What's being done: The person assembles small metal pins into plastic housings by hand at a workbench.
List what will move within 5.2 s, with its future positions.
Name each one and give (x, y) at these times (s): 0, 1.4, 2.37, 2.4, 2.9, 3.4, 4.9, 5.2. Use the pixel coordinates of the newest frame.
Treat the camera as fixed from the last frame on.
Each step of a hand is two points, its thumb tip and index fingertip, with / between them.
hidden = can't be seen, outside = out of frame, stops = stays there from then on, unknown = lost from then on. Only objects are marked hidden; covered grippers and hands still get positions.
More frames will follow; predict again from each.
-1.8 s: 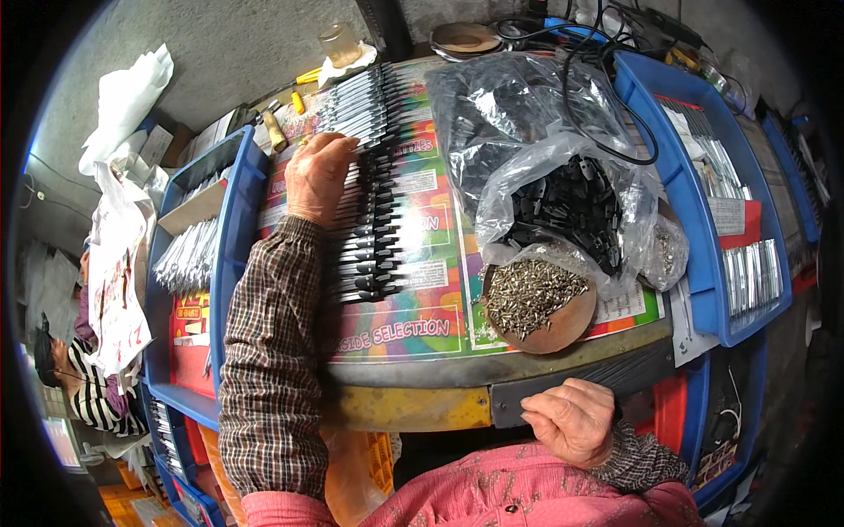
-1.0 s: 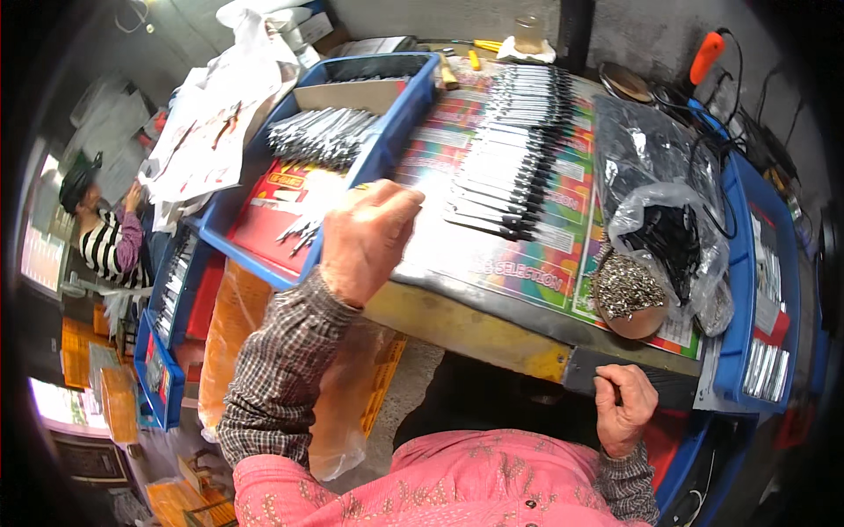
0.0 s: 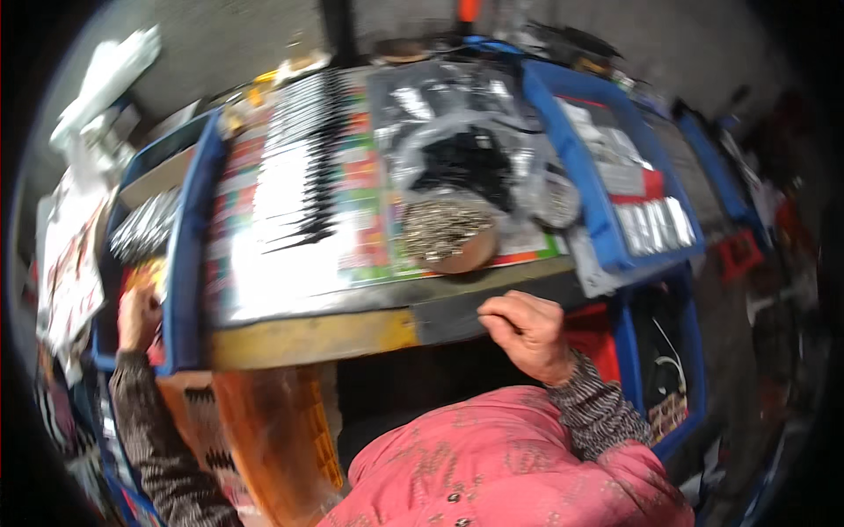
silver metal compass leg: hidden hidden (423, 338) (423, 355) (449, 359) (452, 363) (460, 378) (459, 345)
silver metal compass leg: hidden (626, 207) (569, 309) (552, 320) (464, 369) (461, 371) (466, 373) (465, 341)
left hand: (154, 300)/(150, 302) (200, 294)/(203, 281) (415, 345)/(413, 332) (425, 349)/(422, 337) (451, 368)/(450, 356) (452, 367)/(454, 360) (459, 387)/(460, 379) (466, 356)/(455, 337)
right hand: (485, 317)/(488, 311) (624, 210)/(628, 200) (561, 305)/(566, 305) (543, 319)/(548, 318) (456, 383)/(445, 334) (453, 384)/(442, 337) (469, 375)/(464, 364) (467, 341)/(465, 330)

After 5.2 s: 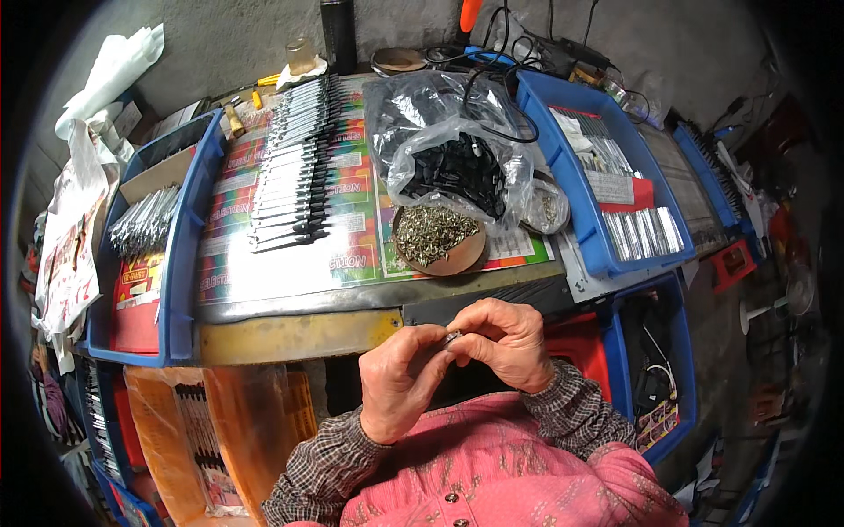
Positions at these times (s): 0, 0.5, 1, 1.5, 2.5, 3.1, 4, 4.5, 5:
silver metal compass leg: (446, 345) (422, 338) (410, 338) (413, 341) (433, 371) (446, 381) hidden hidden hidden
silver metal compass leg: (451, 341) (426, 341) (412, 340) (416, 344) (435, 373) (447, 383) hidden hidden hidden
black plastic compass housing: hidden hidden hidden (477, 237) (462, 352) (459, 374) (462, 398) stops
left hand: (452, 356)/(442, 336) (427, 343)/(425, 333) (410, 343)/(407, 332) (413, 347)/(410, 336) (436, 375)/(439, 361) (441, 386)/(445, 372) unknown
right hand: (453, 341)/(451, 330) (471, 246)/(472, 237) (460, 185)/(456, 184) (479, 246)/(471, 227) (465, 354)/(456, 339) (461, 375)/(452, 366) (463, 402)/(459, 390) stops

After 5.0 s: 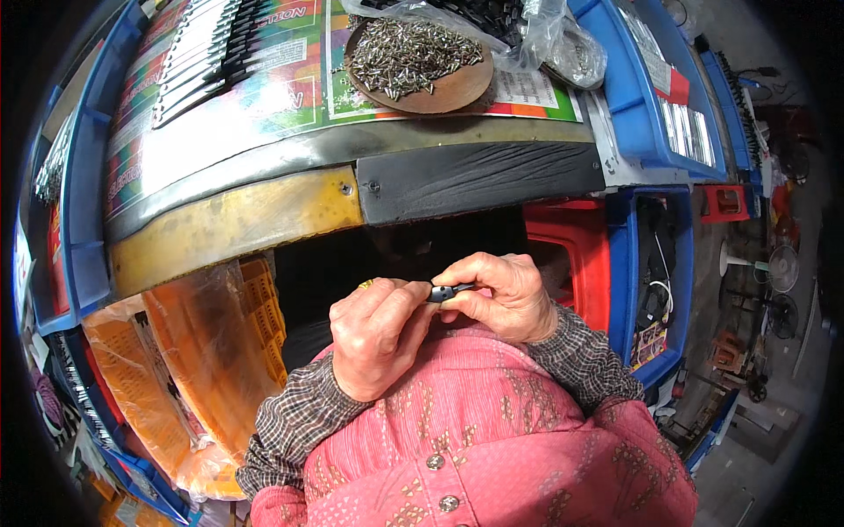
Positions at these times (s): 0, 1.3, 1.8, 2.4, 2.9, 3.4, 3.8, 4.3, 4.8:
black plastic compass housing: (444, 292) (391, 233) (401, 238) (412, 262) (411, 264) (411, 257) (411, 234) (401, 218) (391, 219)
left hand: (427, 304)/(424, 289) (369, 248)/(362, 236) (379, 251)/(372, 239) (403, 278)/(397, 261) (402, 276)/(400, 259) (394, 272)/(400, 249) (395, 252)/(399, 229) (379, 240)/(374, 219) (368, 241)/(363, 221)
right hand: (444, 296)/(439, 283) (436, 130)/(438, 82) (445, 116)/(451, 110) (423, 249)/(429, 240) (422, 251)/(427, 237) (426, 267)/(421, 247) (423, 248)/(421, 228) (435, 139)/(435, 107) (425, 129)/(416, 94)

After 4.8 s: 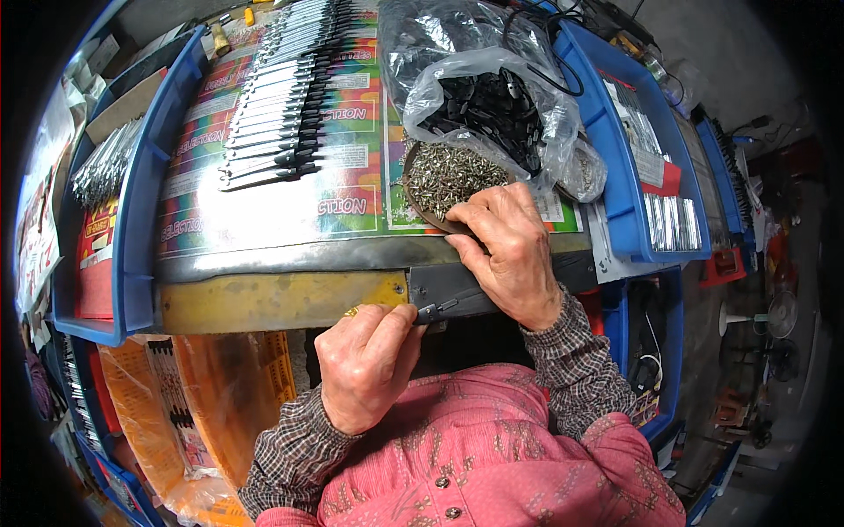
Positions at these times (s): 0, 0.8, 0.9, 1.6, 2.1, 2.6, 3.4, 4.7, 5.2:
black plastic compass housing: (430, 312) (439, 332) (439, 335) (437, 335) (413, 293) (281, 113) (308, 63) hidden hidden
left hand: (409, 327)/(410, 313) (424, 347)/(419, 334) (428, 350)/(424, 336) (426, 350)/(427, 335) (391, 307)/(389, 295) (265, 129)/(260, 113) (291, 68)/(301, 56) (138, 209)/(140, 202) (133, 225)/(133, 225)
right hand: (459, 239)/(456, 211) (455, 318)/(466, 312) (453, 331)/(463, 325) (457, 356)/(452, 335) (475, 289)/(481, 278) (463, 279)/(468, 268) (457, 292)/(458, 278) (470, 271)/(474, 261) (475, 268)/(474, 260)

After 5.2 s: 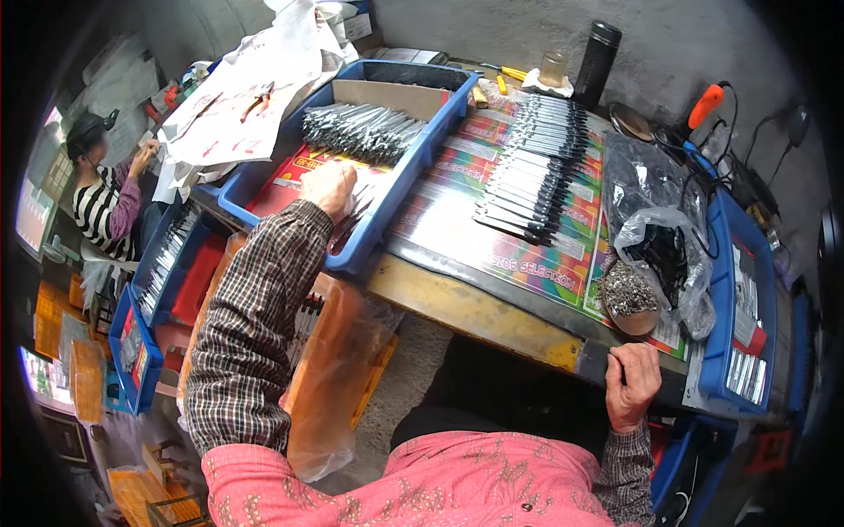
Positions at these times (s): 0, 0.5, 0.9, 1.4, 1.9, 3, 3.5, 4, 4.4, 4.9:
silver metal compass leg: hidden hidden hidden hidden (457, 237) (583, 388) (590, 393) (585, 398) stops
silver metal compass leg: hidden hidden hidden hidden (736, 348) (608, 402) (593, 399) stops
left hand: (345, 188)/(344, 187) (336, 172)/(327, 168) (315, 157)/(315, 156) (347, 167)/(351, 152) (444, 238)/(451, 233) (588, 391)/(589, 381) (592, 394)/(593, 391) stops
right hand: (612, 358)/(616, 350) (650, 364)/(658, 359) (732, 352)/(737, 349) (735, 349)/(736, 341) (731, 351)/(737, 342) (594, 408)/(608, 388) (574, 404)/(598, 366) (576, 408)/(599, 364) (576, 405)/(596, 365) (575, 408)/(592, 366)

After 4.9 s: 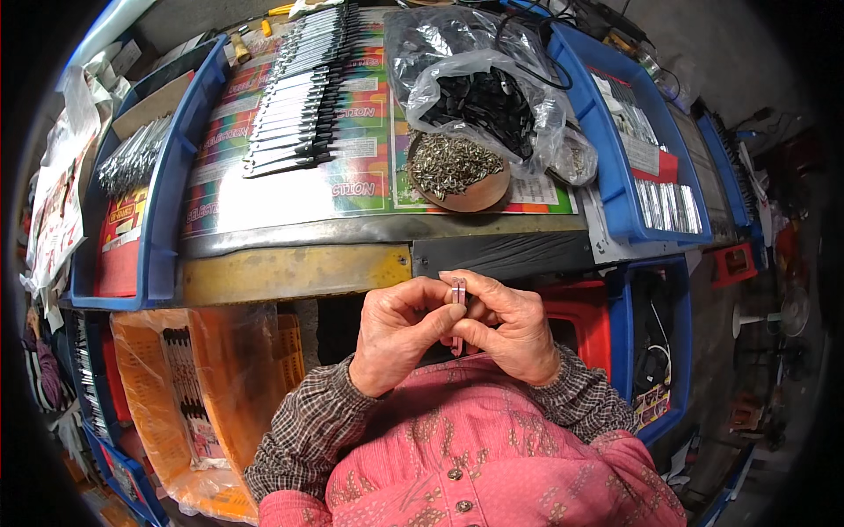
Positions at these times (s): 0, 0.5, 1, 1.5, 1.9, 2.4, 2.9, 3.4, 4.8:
silver metal compass leg: (455, 314) (454, 320) (456, 339) (463, 284) (453, 276) (425, 274) (426, 273) (426, 278) (438, 326)
silver metal compass leg: (462, 314) (458, 318) (462, 336) (469, 281) (459, 277) (429, 278) (430, 276) (430, 281) (440, 329)
black plastic compass housing: hidden hidden hidden hidden hidden hidden hidden (519, 134) (467, 309)
left hand: (455, 308)/(461, 303) (458, 318)/(459, 315) (460, 349)/(466, 341) (463, 299)/(457, 278) (455, 286)/(451, 269) (424, 281)/(423, 270) (426, 281)/(425, 271) (425, 284)/(424, 276) (438, 329)/(443, 314)
right hand: (452, 325)/(444, 271) (460, 299)/(463, 299) (468, 329)/(462, 322) (469, 284)/(468, 271) (468, 271)/(466, 259) (503, 137)/(503, 124) (507, 147)/(508, 133) (517, 143)/(515, 128) (472, 308)/(462, 290)

